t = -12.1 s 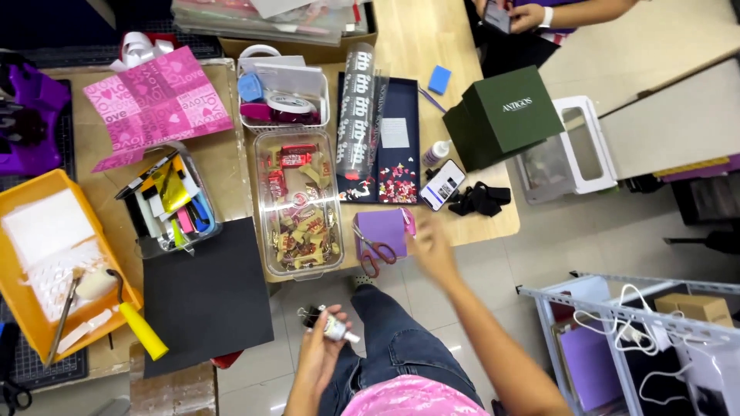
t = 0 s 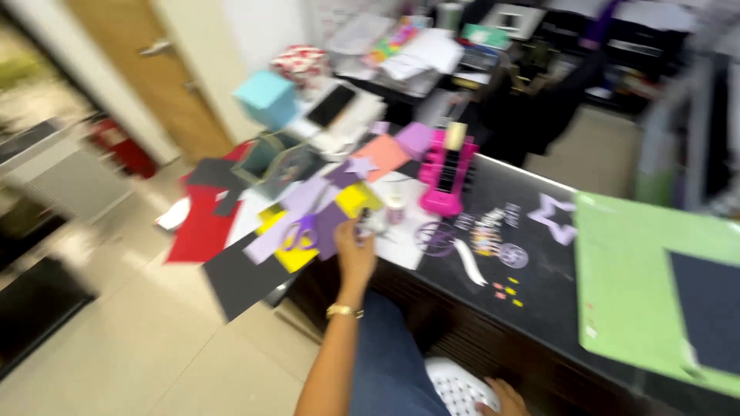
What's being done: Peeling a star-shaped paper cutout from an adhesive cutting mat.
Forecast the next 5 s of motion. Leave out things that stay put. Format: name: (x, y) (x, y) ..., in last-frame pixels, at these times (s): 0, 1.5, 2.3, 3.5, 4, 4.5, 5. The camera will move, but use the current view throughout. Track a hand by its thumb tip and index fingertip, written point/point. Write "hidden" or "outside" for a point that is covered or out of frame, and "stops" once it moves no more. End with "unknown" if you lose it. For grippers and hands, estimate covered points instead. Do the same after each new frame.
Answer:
green cutting mat: (659, 283) (659, 283) (659, 283) (659, 283) (659, 283) (659, 283) (676, 349)
black cardstock sheet with star cutout: (709, 312) (709, 312) (709, 312) (709, 312) (709, 312) (709, 312) (731, 404)
small piece of white tape: hidden (672, 405) hidden hidden hidden outside hidden
left hand: (369, 236)/(361, 218) (656, 383)/(689, 375) (676, 415)/(693, 383) (678, 414)/(699, 373) outside/(693, 381) outside/(693, 379) (670, 396)/(685, 377)
right hand: (477, 404)/(487, 376) (681, 411)/(686, 397) (674, 403)/(676, 402) (678, 404)/(678, 409) (679, 404)/(682, 400) outside outside

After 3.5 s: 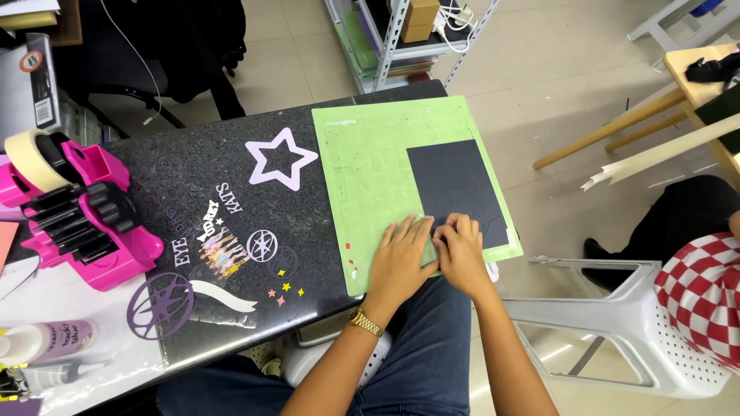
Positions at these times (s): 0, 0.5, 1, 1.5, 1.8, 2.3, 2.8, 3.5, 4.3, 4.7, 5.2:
small piece of white tape: (510, 237) (510, 237) (510, 237) (510, 237) (510, 237) (514, 251) (514, 257) hidden hidden (530, 236) (524, 226)
left hand: (439, 261)/(433, 218) (443, 263)/(433, 225) (446, 263)/(432, 225) (428, 254)/(428, 227) (387, 213)/(387, 198) (492, 259)/(497, 225) (496, 261)/(499, 225) (504, 278)/(499, 224) stops
right hand: (437, 241)/(438, 245) (437, 243)/(437, 239) (490, 263)/(489, 267) (534, 276)/(539, 261) (514, 258)/(516, 248) (498, 256)/(499, 249) (505, 259)/(508, 259) (496, 250)/(491, 255) (502, 258)/(494, 256) (504, 254)/(501, 247) (507, 251)/(508, 251)

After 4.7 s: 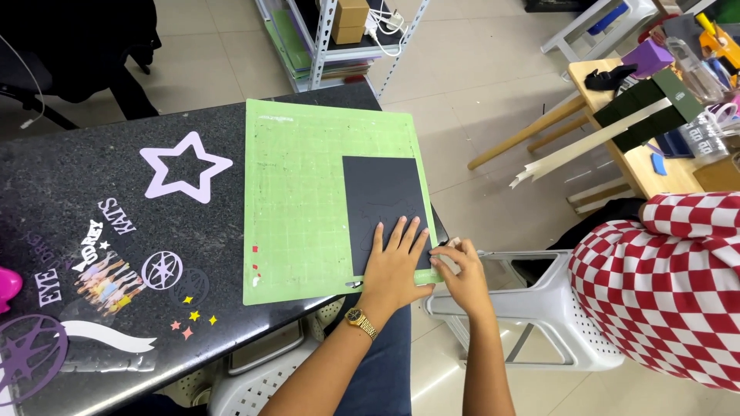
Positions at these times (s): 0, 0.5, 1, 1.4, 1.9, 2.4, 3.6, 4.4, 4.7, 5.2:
small piece of white tape: (451, 244) (446, 232) (469, 272) (501, 317) (481, 337) (434, 368) hidden hidden hidden hidden
left hand: (431, 288)/(427, 231) (432, 288)/(428, 232) (436, 289)/(428, 231) (439, 272)/(441, 249) (450, 315)/(452, 321) (412, 324)/(418, 330) (359, 288)/(355, 271) (361, 273)/(359, 247) (363, 271)/(360, 247) (371, 276)/(361, 244)
right hand: (433, 260)/(430, 253) (436, 256)/(437, 256) (460, 298)/(461, 303) (496, 314)/(502, 311) (469, 318)/(467, 321) (434, 333)/(425, 312) (506, 289)/(492, 318) (453, 237)/(455, 235) (449, 257)/(446, 253) (423, 278)/(430, 266)

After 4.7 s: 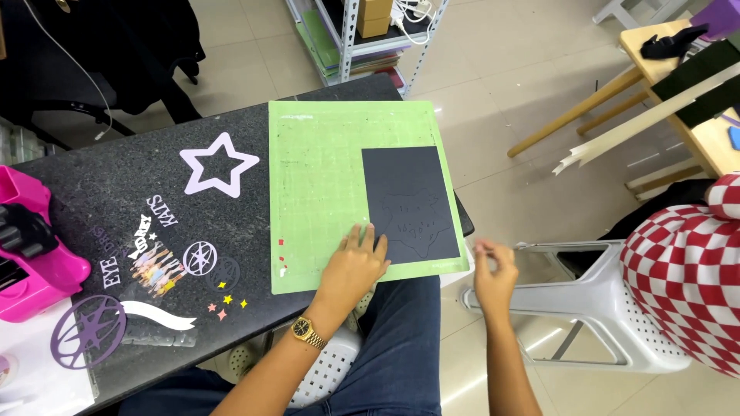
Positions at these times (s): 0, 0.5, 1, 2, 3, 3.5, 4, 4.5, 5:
green cutting mat: (363, 193) (365, 193) (364, 196) (365, 195) (366, 194) (361, 195) (352, 204) stops
black cardstock sheet with star cutout: (408, 203) (408, 203) (412, 205) (411, 202) (419, 203) (455, 182) (407, 269) (327, 303) (336, 314)
left hand: (388, 263)/(384, 239) (395, 268)/(384, 236) (394, 269)/(383, 236) (391, 270)/(380, 239) (389, 271)/(380, 238) (387, 268)/(375, 227) (359, 281)/(376, 255) (289, 321)/(269, 360) (291, 324)/(300, 319)
right hand: (478, 249)/(475, 245) (449, 270)/(458, 257) (460, 249)/(464, 256) (481, 245)/(483, 238) (444, 202)/(455, 180) (491, 187)/(495, 171) (449, 262)/(456, 236) (364, 300)/(370, 262) (388, 310)/(388, 268)

